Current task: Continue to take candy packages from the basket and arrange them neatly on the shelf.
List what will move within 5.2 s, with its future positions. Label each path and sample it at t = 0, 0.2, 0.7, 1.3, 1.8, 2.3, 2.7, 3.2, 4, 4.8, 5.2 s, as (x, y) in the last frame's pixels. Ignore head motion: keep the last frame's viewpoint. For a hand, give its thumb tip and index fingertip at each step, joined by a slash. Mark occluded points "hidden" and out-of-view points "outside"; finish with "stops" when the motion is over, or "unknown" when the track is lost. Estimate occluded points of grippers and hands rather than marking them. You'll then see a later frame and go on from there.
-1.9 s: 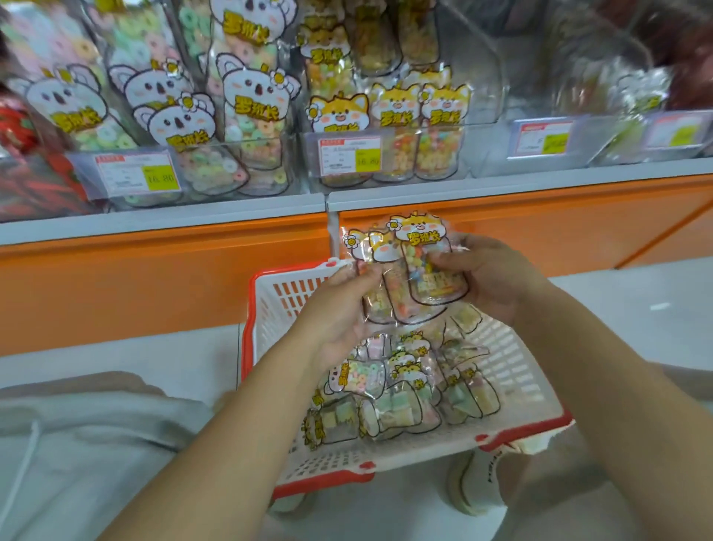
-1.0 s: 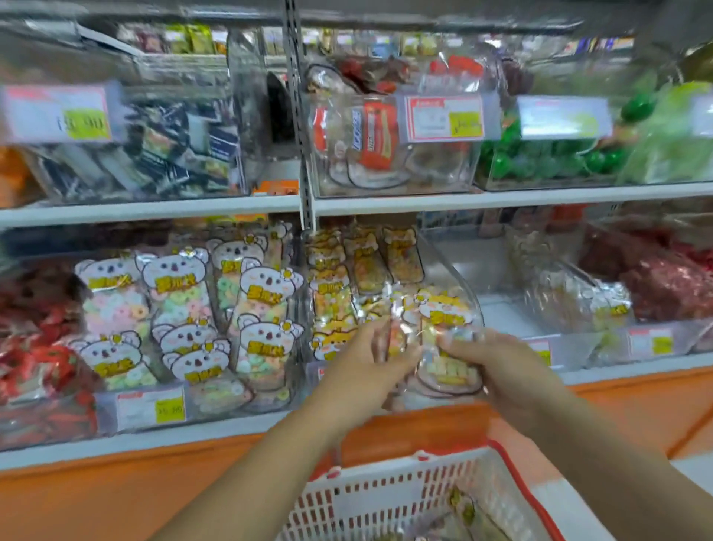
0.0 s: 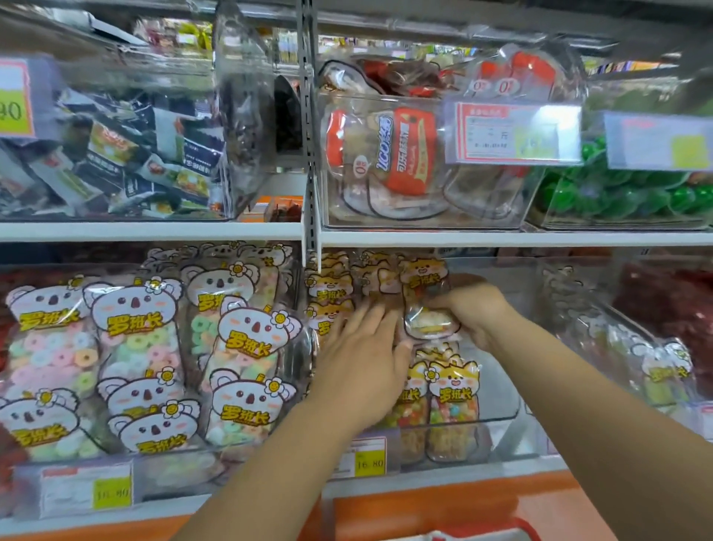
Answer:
left hand: (407, 333)/(397, 300) (405, 333)/(394, 303) (414, 336)/(399, 305) (403, 346)/(395, 313) (404, 350)/(397, 316) (405, 352)/(395, 329) (408, 350)/(410, 318) (418, 349)/(418, 321) (409, 336)/(415, 309) outside outside
right hand: (414, 299)/(424, 289) (410, 305)/(418, 302) (449, 290)/(455, 246) (450, 307)/(429, 272) (440, 346)/(416, 318) (423, 327)/(411, 300) (440, 290)/(434, 259) (441, 271)/(428, 267) (447, 288)/(442, 267) outside outside

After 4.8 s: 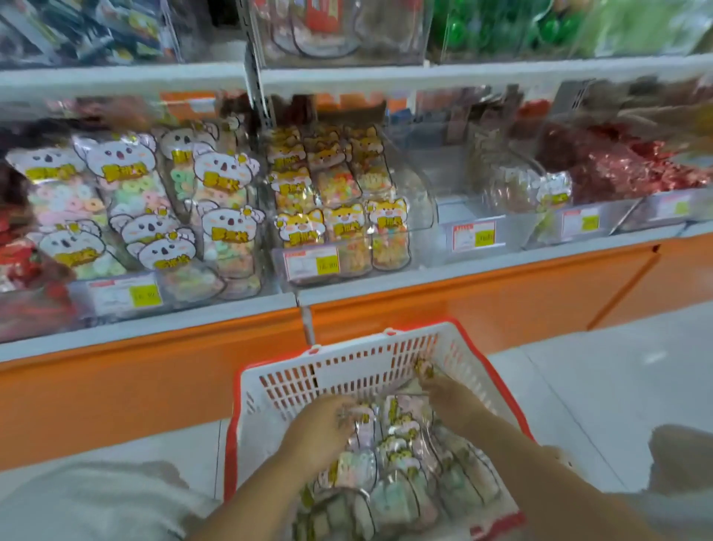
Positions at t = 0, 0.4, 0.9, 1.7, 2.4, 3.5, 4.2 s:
green and pink marshmallow pack: (432, 377) (432, 377) (451, 365) (424, 342) (373, 386) (392, 394) (422, 341)
pink marshmallow pack: (407, 411) (407, 411) (407, 411) (407, 411) (437, 406) (454, 369) (442, 348)
left hand: (354, 411)/(362, 395) (377, 415)/(380, 400) (412, 386)/(409, 376) (419, 361)/(413, 361) (376, 391)/(366, 387) (392, 381)/(365, 382) (450, 366)/(425, 337)
right hand: (429, 397)/(420, 385) (469, 407)/(472, 370) (472, 376)/(475, 380) (430, 351)/(425, 357) (443, 420)/(447, 417) (475, 349)/(474, 353) (442, 340)/(435, 342)

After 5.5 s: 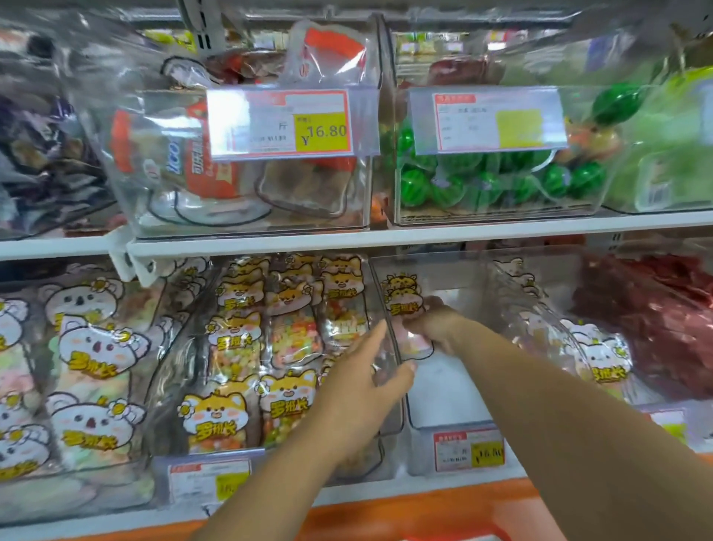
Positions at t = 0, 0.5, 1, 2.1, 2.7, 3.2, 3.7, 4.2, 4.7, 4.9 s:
left hand: (415, 359)/(385, 306) (416, 359)/(387, 309) (417, 354)/(382, 304) outside outside outside outside outside outside (425, 536)/(407, 500)
right hand: (397, 322)/(413, 308) (401, 319)/(430, 300) (444, 305)/(444, 286) outside outside outside outside outside outside outside/(419, 518)

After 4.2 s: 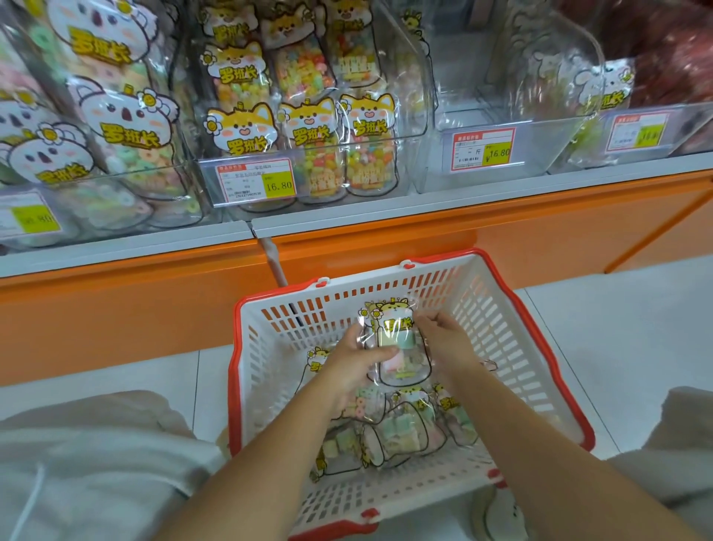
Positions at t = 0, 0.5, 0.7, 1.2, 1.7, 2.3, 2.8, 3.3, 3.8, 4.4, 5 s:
pale pink marshmallow pack: (375, 340) (408, 271) (482, 153) outside (427, 60) (432, 67) (432, 67) hidden hidden hidden hidden
pastel marshmallow pack: (401, 344) (424, 285) (469, 205) (477, 45) (426, 106) (431, 122) (428, 113) stops
koala ring candy pack: (362, 404) (362, 404) (362, 404) (362, 404) (362, 404) (362, 404) (362, 404) (362, 404) (356, 370) (328, 381) (345, 379)
green marshmallow pack: (394, 436) (394, 436) (394, 436) (394, 436) (394, 436) (394, 436) (394, 436) (394, 436) (394, 436) (397, 441) (401, 377)
left hand: (400, 343)/(363, 319) (430, 275)/(400, 243) (461, 166)/(441, 157) (450, 75)/(407, 21) (451, 70)/(410, 13) (447, 73)/(406, 15) (432, 111)/(438, 81) (333, 364)/(330, 359) (338, 377)/(320, 386) (334, 377)/(326, 374) (346, 375)/(345, 373)
right hand: (411, 312)/(409, 323) (423, 279)/(412, 272) (474, 187)/(446, 181) (460, 33)/(482, 30) (424, 102)/(435, 73) (453, 87)/(446, 74) (529, 112)/(514, 81) (393, 368)/(397, 370) (381, 375)/(390, 374) (390, 446)/(392, 410) (389, 371)/(401, 357)

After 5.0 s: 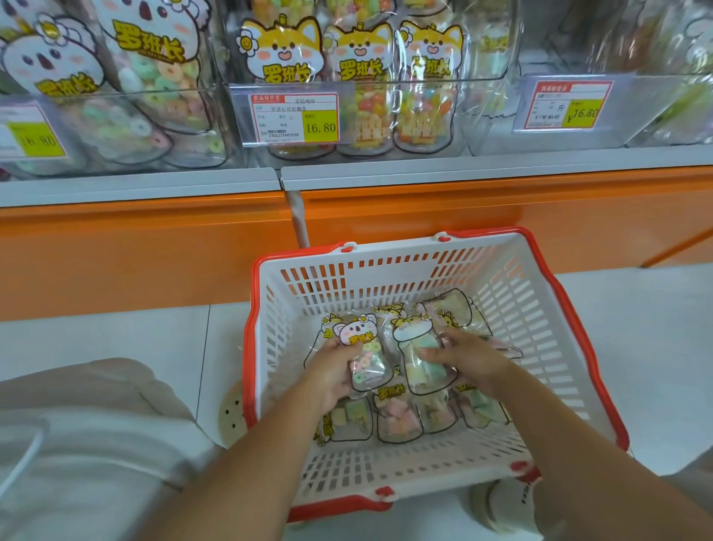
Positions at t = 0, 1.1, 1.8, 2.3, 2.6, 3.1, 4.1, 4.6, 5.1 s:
koala ring candy pack: (363, 351) (371, 337) (377, 340) (371, 343) (368, 338) (380, 315) outside (507, 42) (507, 38)
green marshmallow pack: (422, 355) (413, 351) (418, 352) (392, 346) (389, 336) (408, 322) (584, 16) (504, 76) (507, 72)
left hand: (363, 347)/(361, 344) (385, 345)/(378, 327) (386, 341)/(383, 328) (371, 324)/(384, 331) (344, 306)/(380, 316) (399, 319)/(398, 308) outside outside outside
right hand: (412, 349)/(422, 334) (409, 317)/(404, 307) (427, 299)/(416, 313) (394, 308)/(388, 303) (389, 326)/(397, 315) (412, 304)/(406, 308) (564, 29)/(584, 24) (498, 75)/(504, 69) (496, 47)/(491, 57)

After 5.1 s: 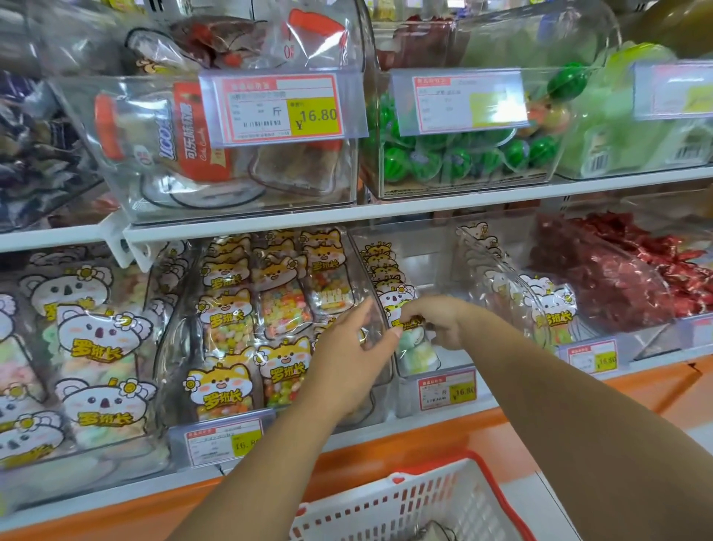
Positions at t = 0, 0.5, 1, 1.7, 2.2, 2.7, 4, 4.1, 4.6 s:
left hand: (399, 324)/(371, 284) (399, 326)/(379, 283) outside outside outside outside outside outside outside
right hand: (396, 321)/(398, 320) (480, 311)/(460, 296) outside outside outside outside outside outside outside

